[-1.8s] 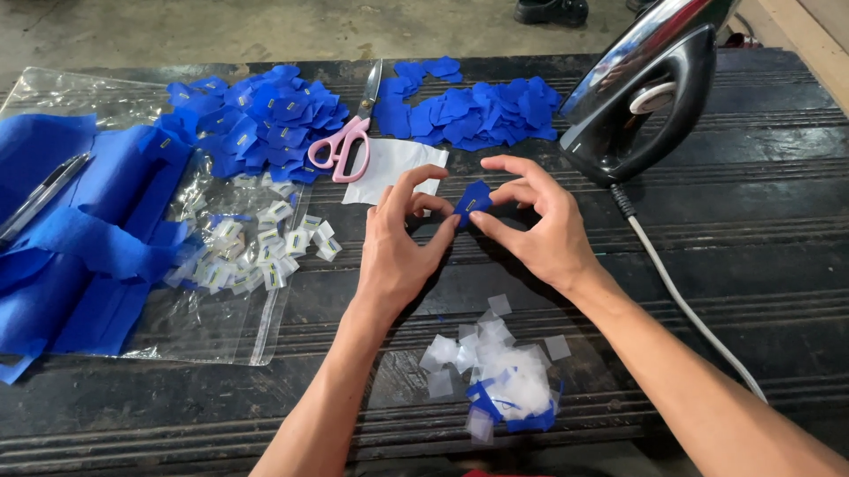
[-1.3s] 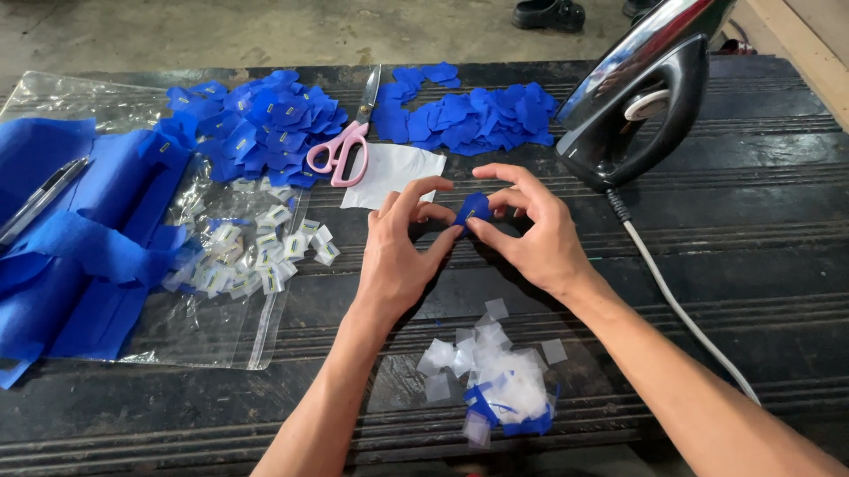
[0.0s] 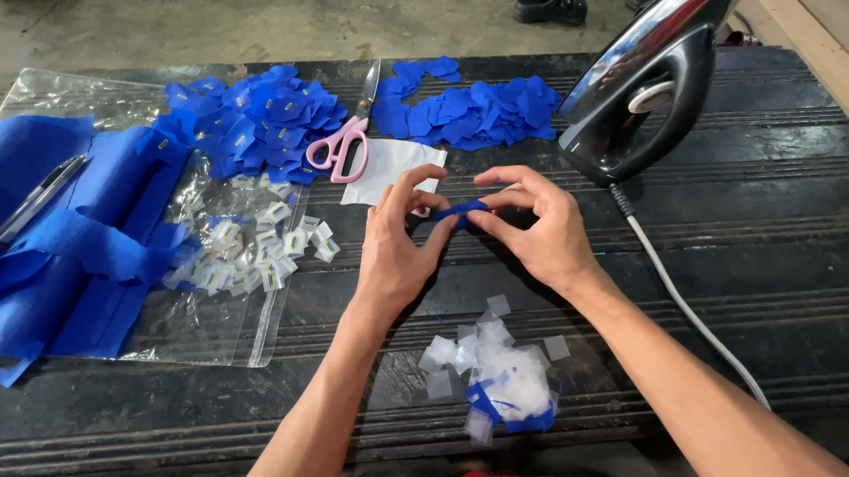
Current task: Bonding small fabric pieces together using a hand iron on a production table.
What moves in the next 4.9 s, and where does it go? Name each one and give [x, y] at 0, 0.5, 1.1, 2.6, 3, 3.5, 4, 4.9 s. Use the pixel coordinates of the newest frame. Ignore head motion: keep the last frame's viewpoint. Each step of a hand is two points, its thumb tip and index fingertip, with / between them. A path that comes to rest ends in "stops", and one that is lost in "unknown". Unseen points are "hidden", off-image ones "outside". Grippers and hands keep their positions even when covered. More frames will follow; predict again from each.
blue fabric piece with logo: [463, 211] [462, 211] [358, 128] hidden hidden hidden hidden hidden
small blue fabric piece: hidden hidden hidden hidden hidden [473, 193] [467, 211] [466, 216]
left hand: [456, 223]/[444, 178] [455, 223]/[442, 176] [345, 142]/[346, 130] [437, 186]/[438, 184] [435, 186]/[436, 184] [444, 213]/[461, 196] [439, 206]/[455, 197] [394, 201]/[407, 183]
right hand: [468, 218]/[473, 181] [469, 218]/[474, 185] [485, 206]/[475, 189] [478, 194]/[468, 184] [465, 185]/[472, 157] [476, 224]/[467, 205] [494, 225]/[478, 226] [499, 211]/[482, 211]

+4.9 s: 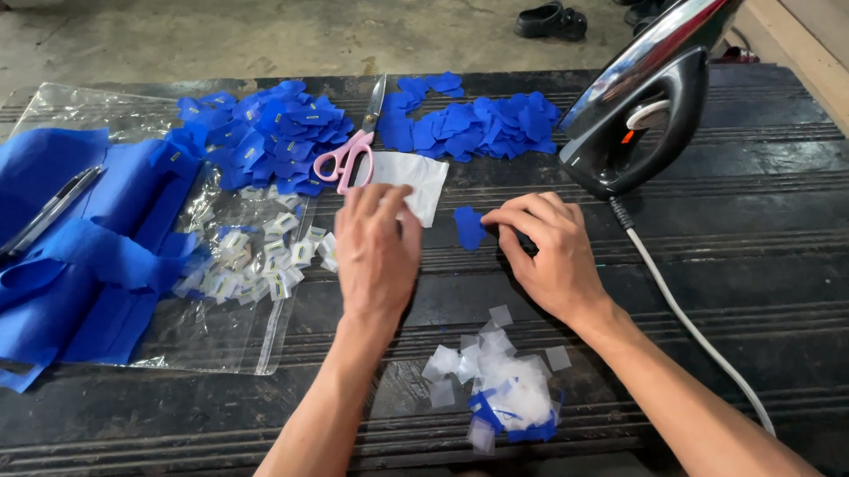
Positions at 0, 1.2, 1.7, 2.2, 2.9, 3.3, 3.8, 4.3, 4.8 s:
left hand: [401, 212]/[413, 195] [469, 212]/[457, 193] [472, 221]/[457, 194] [471, 225]/[457, 199] [468, 237]/[465, 217] stops
right hand: [503, 224]/[487, 223] [483, 233]/[486, 201] [480, 235]/[481, 214] [482, 234]/[484, 230] [491, 228]/[490, 213] [480, 228]/[477, 216] [479, 228]/[472, 217] [473, 228]/[470, 197] [471, 235]/[474, 197]

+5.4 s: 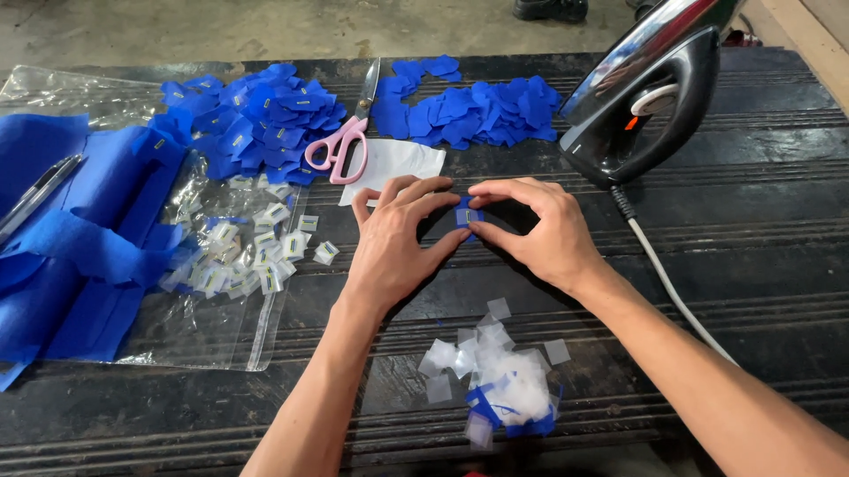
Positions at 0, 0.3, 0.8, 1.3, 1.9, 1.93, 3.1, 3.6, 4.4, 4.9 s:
white pressing cloth: [391, 168] [391, 168] [391, 168] [391, 168] [391, 168] [391, 168] [391, 168] [400, 173] [462, 200] [464, 210]
left hand: [463, 233]/[459, 201] [463, 234]/[458, 202] [462, 234]/[459, 201] [463, 233]/[458, 201] [463, 234]/[458, 203] [463, 234]/[458, 203] [462, 221]/[452, 190] [410, 208]/[399, 180] [485, 232]/[468, 204] [432, 210]/[424, 205]
right hand: [470, 226]/[470, 189] [469, 224]/[469, 188] [468, 224]/[469, 189] [468, 226]/[470, 189] [468, 226]/[470, 189] [468, 226]/[470, 189] [471, 228]/[472, 185] [470, 228]/[475, 184] [510, 179]/[482, 175] [505, 189]/[488, 190]

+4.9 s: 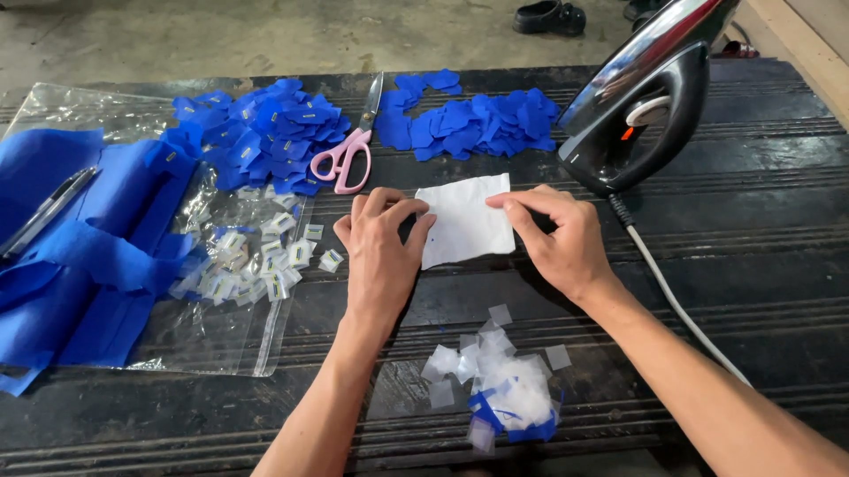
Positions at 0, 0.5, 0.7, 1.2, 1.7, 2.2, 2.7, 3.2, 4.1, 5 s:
black and chrome iron: [642, 102] [642, 102] [642, 102] [642, 102] [642, 102] [642, 102] [648, 99] [584, 118] [569, 222] [566, 228]
left hand: [434, 219]/[426, 214] [433, 219]/[425, 215] [441, 217]/[426, 216] [371, 223]/[387, 202] [462, 242]/[449, 212] [460, 242]/[447, 211] [461, 241]/[449, 212] [463, 242]/[450, 214] [468, 251]/[449, 212] [468, 250]/[448, 211]
right hand: [504, 198]/[488, 199] [485, 234]/[491, 209] [485, 236]/[491, 211] [484, 237]/[491, 211] [486, 235]/[492, 210] [540, 180]/[540, 165] [662, 121]/[667, 129] [596, 87]/[613, 105] [543, 211]/[577, 183] [539, 220]/[573, 194]

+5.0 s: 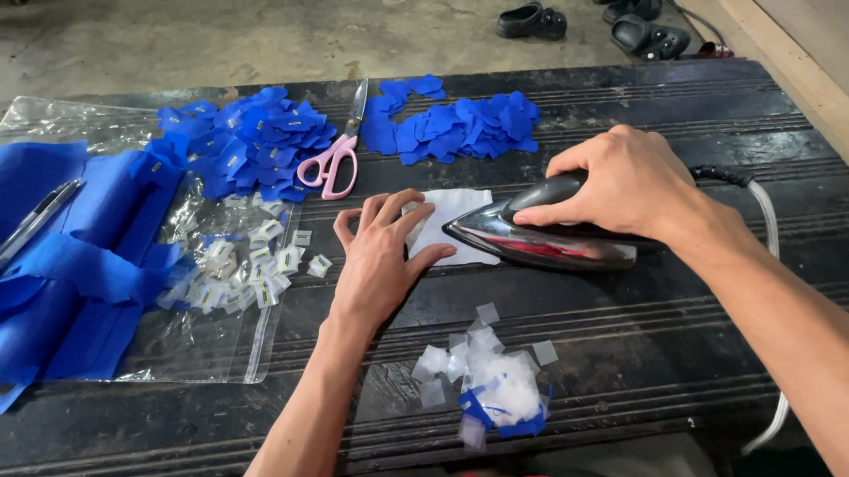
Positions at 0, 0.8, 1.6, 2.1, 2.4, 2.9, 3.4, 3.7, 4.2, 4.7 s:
black and chrome iron: [548, 225] [554, 211] [554, 220] [564, 199] [589, 114] [605, 96] [614, 103] stops
left hand: [454, 249]/[434, 212] [454, 250]/[435, 214] [454, 251]/[434, 214] [454, 251]/[435, 216] [454, 250]/[433, 213] [453, 249]/[432, 211] [452, 246]/[433, 214] [453, 243]/[435, 213] [470, 270]/[446, 221] [458, 252]/[441, 237]
right hand: [522, 218]/[554, 192] [528, 202]/[559, 184] [529, 213]/[561, 183] [535, 182]/[573, 170] [596, 74]/[613, 96] [641, 72]/[648, 91] [657, 89]/[651, 107] [654, 105]/[686, 121] [499, 209]/[498, 183] [496, 201]/[495, 198]

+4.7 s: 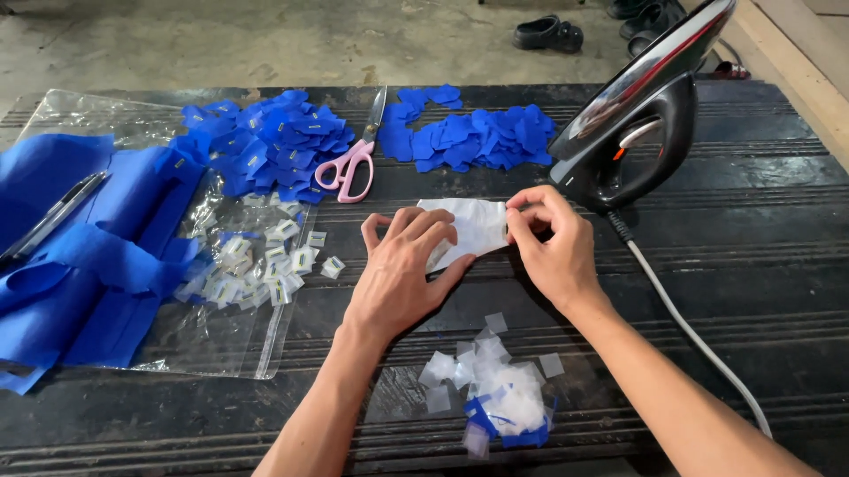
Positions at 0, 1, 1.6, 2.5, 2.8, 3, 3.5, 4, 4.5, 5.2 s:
small blue fabric piece: hidden [466, 260] [463, 254] [460, 247] [464, 245] stops
white pressing cloth: [463, 231] [464, 229] [463, 233] [451, 218] [451, 215] [451, 205] [407, 200] [396, 188] stops
left hand: [470, 262]/[454, 247] [461, 243]/[451, 250] [471, 264]/[459, 248] [448, 236]/[447, 238] [451, 238]/[450, 238] [444, 227]/[444, 226] [413, 224]/[415, 223] [438, 226]/[406, 199] [458, 256]/[453, 221] [455, 255]/[455, 225]
right hand: [510, 214]/[508, 211] [510, 222]/[503, 216] [507, 221]/[503, 218] [472, 249]/[470, 241] [464, 251]/[467, 239] [464, 248]/[467, 240] [461, 248]/[470, 241] [461, 251]/[471, 244] [464, 247]/[472, 232] [462, 245]/[470, 230]

